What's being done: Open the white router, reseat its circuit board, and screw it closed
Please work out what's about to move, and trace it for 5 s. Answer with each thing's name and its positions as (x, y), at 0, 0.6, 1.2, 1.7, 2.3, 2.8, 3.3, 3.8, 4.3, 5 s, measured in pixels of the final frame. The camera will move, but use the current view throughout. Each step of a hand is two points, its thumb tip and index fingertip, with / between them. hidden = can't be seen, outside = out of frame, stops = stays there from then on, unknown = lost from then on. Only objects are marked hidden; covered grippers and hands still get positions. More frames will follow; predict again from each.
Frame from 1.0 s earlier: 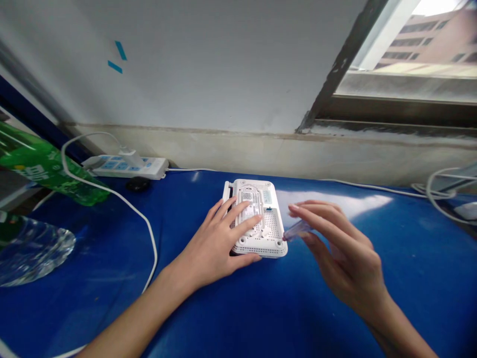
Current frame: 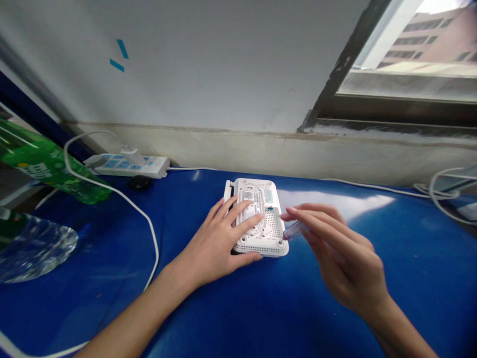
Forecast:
white router: (257, 218) (257, 217) (257, 218) (256, 217) hidden hidden (256, 216) (256, 225) (259, 221) (281, 211)
small clear-handled screwdriver: (296, 229) (298, 238) (300, 235) hidden hidden hidden hidden (319, 192) (321, 218) (311, 213)
right hand: (304, 234)/(291, 212) (296, 235)/(285, 222) (294, 236)/(287, 225) (313, 249)/(299, 259) (298, 243)/(301, 252) (284, 247)/(296, 263) (294, 239)/(291, 246) (313, 195)/(307, 196) (316, 213)/(317, 218) (307, 212)/(295, 196)

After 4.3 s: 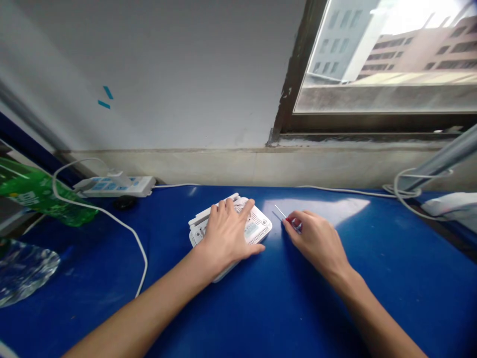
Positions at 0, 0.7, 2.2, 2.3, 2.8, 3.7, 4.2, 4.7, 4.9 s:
white router: (233, 231) (232, 219) (229, 223) (230, 222) (231, 237) (237, 235) stops
small clear-handled screwdriver: (291, 224) (278, 217) stops
left hand: (263, 249)/(251, 202) (247, 246)/(214, 183) (214, 251)/(192, 195) (217, 253)/(186, 194) (232, 292)/(187, 207) (235, 297)/(193, 208) (235, 296)/(194, 206) (234, 299)/(196, 220) (234, 297)/(196, 214)
right hand: (286, 219)/(289, 224) (267, 219)/(263, 205) (256, 235)/(264, 200) (260, 225)/(264, 202) (262, 221)/(262, 207) (260, 216)/(265, 208) (260, 217)/(266, 217) stops

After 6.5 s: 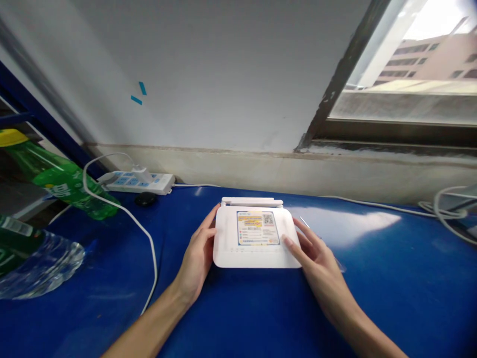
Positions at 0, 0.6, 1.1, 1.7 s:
left hand: (218, 225)/(220, 204) (230, 231)/(216, 199) (229, 227)/(224, 197) (221, 230)/(222, 229)
right hand: (288, 236)/(287, 216) (285, 246)/(285, 220) (288, 247)/(285, 230) (305, 240)/(302, 241)

